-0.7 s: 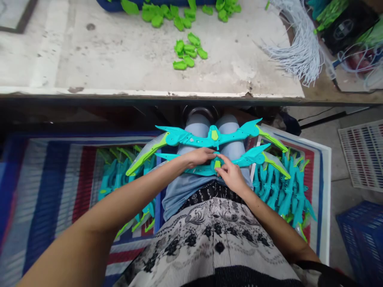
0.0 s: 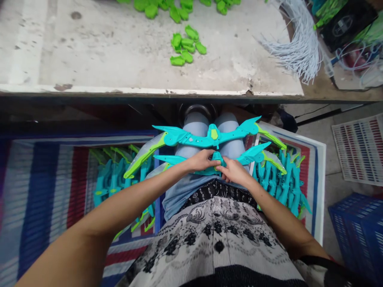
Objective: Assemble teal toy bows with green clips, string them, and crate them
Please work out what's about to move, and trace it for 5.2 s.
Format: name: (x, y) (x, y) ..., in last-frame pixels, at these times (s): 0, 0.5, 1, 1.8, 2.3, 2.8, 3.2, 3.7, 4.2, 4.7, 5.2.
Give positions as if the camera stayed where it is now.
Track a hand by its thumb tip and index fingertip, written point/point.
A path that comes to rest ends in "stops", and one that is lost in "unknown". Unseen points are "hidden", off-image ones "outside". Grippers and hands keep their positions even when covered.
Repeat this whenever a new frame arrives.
teal toy bow with green tips: (216, 163) (218, 162) (214, 163) (208, 164) (210, 156) (211, 162) (209, 163) (213, 163) stops
small green clip: (217, 166) (218, 166) (216, 166) (208, 163) (210, 155) (211, 160) (210, 160) (214, 160) stops
white string: hidden hidden hidden hidden (305, 98) (292, 127) (284, 131) (285, 132) (282, 134) (286, 135) (287, 135)
left hand: (222, 163)/(216, 161) (221, 161)/(216, 161) (220, 161)/(213, 161) (218, 140)/(216, 138) (249, 147)/(249, 146) (267, 173)/(267, 174) (270, 174)/(271, 174) (274, 176)/(274, 177) stops
right hand: (216, 167)/(216, 166) (214, 169)/(218, 167) (210, 170)/(216, 168) (285, 74)/(281, 75) (302, 115)/(302, 116) (287, 168)/(285, 169) (282, 173)/(278, 175) (278, 173)/(276, 174) (278, 175)/(274, 173) (280, 175)/(278, 175) (280, 175)/(278, 176)

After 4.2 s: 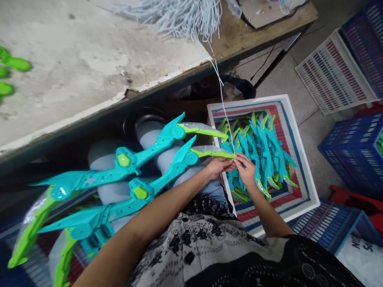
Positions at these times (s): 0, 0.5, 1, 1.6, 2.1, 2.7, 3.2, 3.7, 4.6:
white string: (225, 112) (231, 111) (230, 110) (228, 109) (227, 108) (231, 117) (212, 150) (186, 193) (186, 193)
white string: hidden hidden hidden hidden hidden (208, 59) (208, 59) (207, 56) (215, 99)
left hand: (236, 162)/(234, 163) (236, 163)/(236, 162) (237, 162)/(236, 163) (237, 162)/(236, 164) (237, 162)/(236, 164) (233, 164)/(227, 171) unknown
right hand: (236, 160)/(233, 159) (239, 159)/(239, 158) (238, 159)/(237, 161) (237, 162)/(236, 163) (238, 161)/(236, 162) (234, 162)/(237, 152) (233, 165)/(234, 151) (216, 75)/(217, 79) (228, 138)/(226, 140)

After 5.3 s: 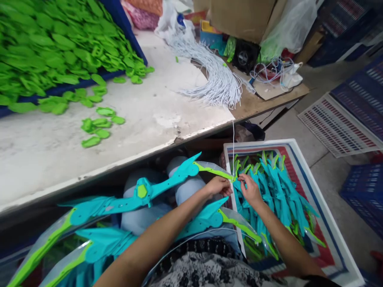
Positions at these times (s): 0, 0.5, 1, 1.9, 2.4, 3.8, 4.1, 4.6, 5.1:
teal toy bow with green tips: (142, 195) (146, 192) (176, 181) (174, 183) (176, 184) (138, 223) (122, 225) (120, 238) (116, 240)
white string: (233, 150) (232, 150) (133, 223) outside outside outside hidden outside hidden
left hand: (234, 185)/(231, 190) (215, 188)/(212, 192) outside outside outside outside outside outside outside
right hand: (241, 181)/(237, 176) (232, 177)/(233, 167) (241, 161)/(247, 153) (148, 197)/(133, 193) (147, 199)/(131, 196) outside outside outside outside

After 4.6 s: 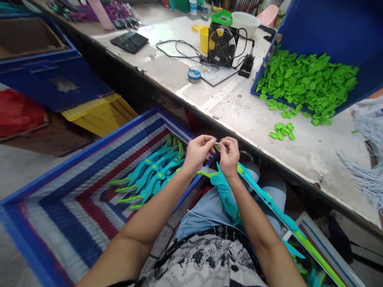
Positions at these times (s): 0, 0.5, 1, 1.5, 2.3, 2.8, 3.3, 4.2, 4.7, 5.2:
teal toy bow with green tips: (268, 203) (268, 203) (300, 210) (309, 221) (268, 214) stops
teal toy bow with green tips: (237, 217) (237, 217) (237, 217) (237, 217) (244, 213) (241, 219) (250, 233) (251, 237) (247, 240) (244, 241)
white string: (218, 222) (218, 222) (218, 222) (218, 222) (220, 223) (221, 224) (227, 242) (231, 240) (231, 240) (221, 236)
white string: (266, 205) (266, 206) (306, 236) (323, 266) (243, 199) stops
left hand: (216, 140)/(216, 141) (218, 139)/(215, 143) (217, 151)/(216, 149) (233, 156)/(231, 158) (193, 211)/(189, 218) (197, 206)/(193, 211) (190, 176)/(189, 176) (193, 170)/(195, 171) (198, 170)/(195, 163) (196, 166)/(196, 165)
right hand: (221, 142)/(219, 145) (219, 142)/(216, 138) (216, 146)/(215, 149) (221, 156)/(221, 159) (202, 181)/(203, 166) (206, 178)/(202, 168) (208, 193)/(204, 178) (209, 194)/(204, 178) (206, 195)/(202, 180) (197, 164)/(198, 166)

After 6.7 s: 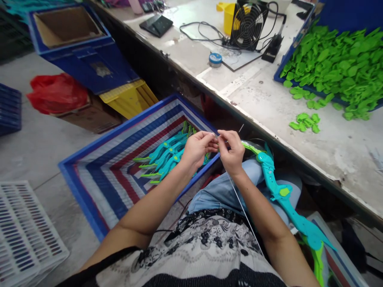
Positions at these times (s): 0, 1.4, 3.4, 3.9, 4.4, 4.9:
teal toy bow with green tips: (281, 194) (294, 197) (141, 154) (162, 144) (164, 147) (160, 141)
teal toy bow with green tips: hidden (259, 220) (141, 158) (163, 148) (164, 150) (168, 148)
small green clip: hidden (263, 219) (140, 157) (162, 147) (164, 149) (168, 148)
white string: (244, 211) (229, 205) (131, 150) (155, 142) (160, 143) hidden
white string: (238, 161) (238, 161) (131, 147) (155, 139) (158, 140) (158, 137)
left hand: (218, 134)/(213, 137) (193, 163)/(194, 158) (145, 161)/(142, 160) (164, 150)/(162, 150) (164, 154)/(163, 152) (160, 148)/(157, 144)
right hand: (219, 137)/(212, 134) (252, 170)/(254, 165) (202, 126)/(203, 118) (203, 123)/(204, 116) stops

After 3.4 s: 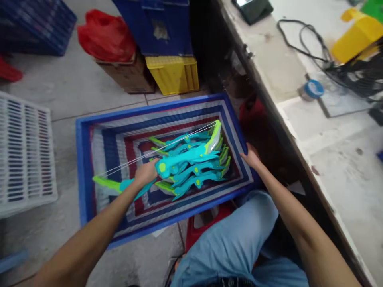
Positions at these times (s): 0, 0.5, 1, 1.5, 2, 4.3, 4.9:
teal toy bow with green tips: (166, 166) (186, 144) (185, 144) (184, 136) (190, 133) hidden hidden
teal toy bow with green tips: (163, 170) (184, 147) (184, 148) (188, 146) (188, 146) hidden hidden
small green clip: (162, 167) (184, 146) (184, 146) (188, 146) (188, 146) hidden hidden
white string: (156, 151) (180, 135) (182, 137) hidden hidden hidden hidden
white string: (157, 147) (181, 132) (183, 132) (184, 128) hidden hidden hidden
left hand: (164, 167)/(162, 163) (184, 148)/(181, 146) (182, 150)/(181, 146) (181, 141)/(179, 134) (214, 165)/(213, 162) unknown
right hand: (241, 152)/(245, 143) (239, 143)/(243, 134) (239, 143)/(244, 134) (239, 143)/(244, 133) (240, 142)/(240, 133) unknown

